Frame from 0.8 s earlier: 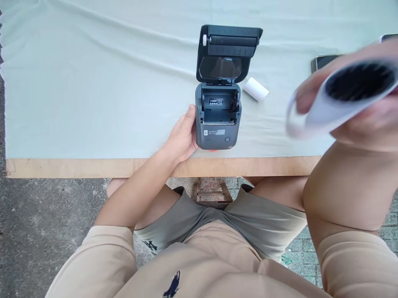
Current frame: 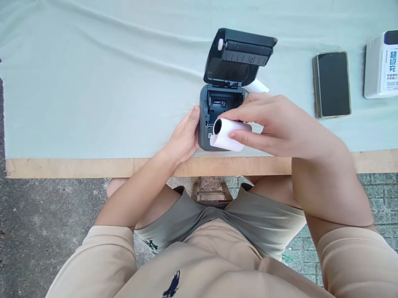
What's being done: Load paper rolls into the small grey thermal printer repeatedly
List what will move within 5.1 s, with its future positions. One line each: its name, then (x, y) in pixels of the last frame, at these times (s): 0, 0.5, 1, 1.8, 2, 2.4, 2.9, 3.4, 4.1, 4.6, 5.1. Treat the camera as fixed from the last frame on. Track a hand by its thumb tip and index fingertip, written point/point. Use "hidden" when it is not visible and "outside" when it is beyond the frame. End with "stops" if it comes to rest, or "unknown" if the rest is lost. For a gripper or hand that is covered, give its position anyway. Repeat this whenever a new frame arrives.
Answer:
small grey thermal printer: (222, 113) (223, 113) (224, 115) (216, 108) (215, 108) (225, 116) (218, 115) (220, 115) (219, 115) (213, 108) (213, 108)
white paper roll with wide black core: (231, 132) (227, 113) (227, 121) (217, 112) (217, 112) (227, 122) (220, 133) (221, 135) (222, 135) (218, 130) (217, 128)
left hand: (194, 97)/(215, 104) (195, 100)/(214, 110) (204, 101)/(213, 115) (190, 97)/(209, 101) (190, 97)/(211, 103) (201, 103)/(216, 111) (195, 99)/(213, 104) (197, 97)/(214, 105) (209, 116)/(212, 106) (216, 130)/(207, 106) (216, 125)/(207, 109)
right hand: (227, 132)/(219, 139) (226, 116)/(219, 107) (226, 116)/(223, 108) (211, 138)/(210, 131) (211, 141)/(215, 134) (288, 64)/(271, 22) (227, 119)/(219, 119) (226, 115)/(222, 85) (226, 119)/(222, 78) (218, 134)/(219, 75) (217, 131)/(218, 78)

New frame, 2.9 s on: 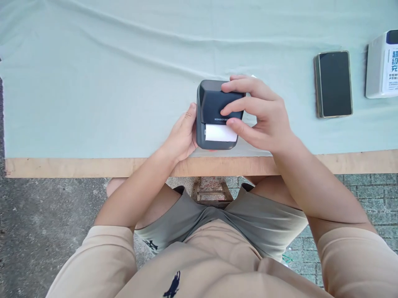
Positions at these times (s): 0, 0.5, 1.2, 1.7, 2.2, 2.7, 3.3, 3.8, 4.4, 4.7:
small grey thermal printer: (220, 114) (221, 115) (220, 115) (214, 107) (214, 108) (216, 109) (216, 112) (216, 113) (219, 115) (222, 114)
white paper roll with wide black core: (221, 133) (222, 135) (223, 135) (219, 130) (218, 128) (219, 129) (214, 131) (214, 132) (215, 136) (223, 121)
left hand: (195, 98)/(213, 103) (198, 97)/(215, 105) (210, 116)/(213, 106) (217, 130)/(208, 106) (217, 124)/(208, 108) (192, 102)/(209, 104) (194, 95)/(210, 104) (189, 93)/(208, 105) (195, 95)/(207, 111) (198, 101)/(211, 113)
right hand: (228, 119)/(220, 119) (227, 115)/(223, 85) (227, 119)/(223, 77) (220, 134)/(220, 74) (218, 131)/(219, 77) (227, 120)/(225, 74) (225, 120)/(221, 78) (227, 120)/(221, 76) (222, 134)/(226, 69) (251, 93)/(252, 72)

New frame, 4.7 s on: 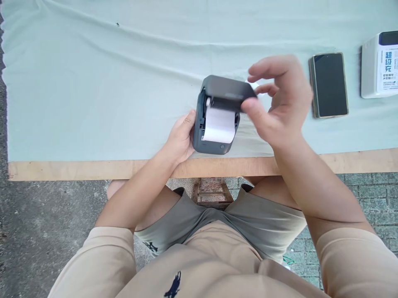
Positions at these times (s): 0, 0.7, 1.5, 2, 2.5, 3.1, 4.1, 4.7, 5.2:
white paper roll with narrow core: (256, 89) (256, 89) (256, 89) (256, 89) (256, 89) (256, 89) (256, 89) (256, 89) (269, 76)
white paper roll with wide black core: (220, 123) (225, 127) (220, 123) (222, 128) (242, 99) hidden (284, 82) stops
left hand: (195, 104)/(208, 116) (202, 110)/(213, 119) (196, 106)/(208, 114) (200, 107)/(208, 118) (193, 104)/(205, 112) stops
right hand: (243, 97)/(245, 76) (269, 74)/(259, 73) (227, 114)/(224, 117) (232, 122)/(228, 122) (248, 99)/(246, 99) unknown

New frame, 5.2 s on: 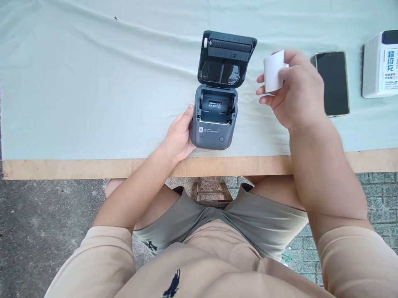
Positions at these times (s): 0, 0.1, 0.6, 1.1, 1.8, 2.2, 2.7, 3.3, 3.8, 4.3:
small grey thermal printer: (215, 113) (215, 112) (215, 113) (215, 113) (217, 115) (217, 115) (216, 114) (217, 113) (210, 106) (211, 108)
white paper roll with narrow core: (274, 72) (272, 76) (268, 79) (237, 102) (224, 107) (227, 103) (229, 105) (230, 104) (265, 85) (257, 93)
right hand: (267, 77)/(267, 62) (266, 76)/(269, 62) (258, 86)/(260, 68) (231, 111)/(238, 95) (228, 112)/(233, 112) (227, 109)/(241, 109) (237, 109)/(241, 111) (230, 108)/(227, 101) (245, 98)/(254, 66) (243, 104)/(250, 84)

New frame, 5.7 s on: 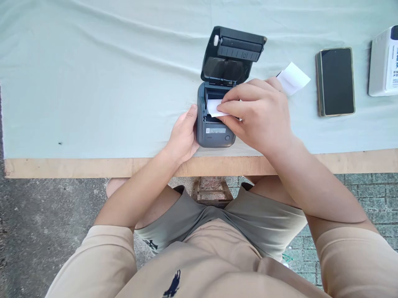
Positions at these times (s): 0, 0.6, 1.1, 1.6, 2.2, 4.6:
small grey thermal printer: (218, 110) (214, 107) (214, 107) (228, 118) (220, 115) (215, 113)
white paper roll with narrow core: (220, 108) (215, 114) (217, 113) (228, 129) (222, 135) (218, 133)
left hand: (194, 99)/(208, 107) (188, 97)/(206, 105) (216, 118)/(208, 109) (223, 147)/(218, 119) (215, 127)/(212, 112) (201, 105)/(208, 106)
right hand: (217, 108)/(225, 119) (207, 138)/(213, 135) (218, 124)/(215, 132) unknown

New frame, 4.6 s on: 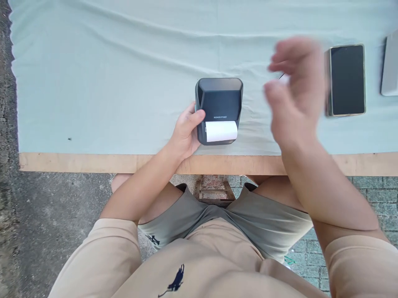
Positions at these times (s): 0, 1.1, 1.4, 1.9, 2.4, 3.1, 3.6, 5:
small grey thermal printer: (219, 111) (223, 111) (224, 113) (231, 118) (228, 115) (229, 118) (226, 115) (225, 112)
white paper roll with narrow core: (221, 131) (222, 127) (226, 119) (234, 120) (232, 117) (234, 124) (253, 94) (270, 87)
left hand: (205, 102)/(212, 104) (199, 96)/(211, 106) (203, 101)/(211, 112) (212, 105)/(220, 112) (209, 104)/(217, 112) (212, 106)/(219, 113) (208, 101)/(214, 111) (202, 103)/(211, 108)

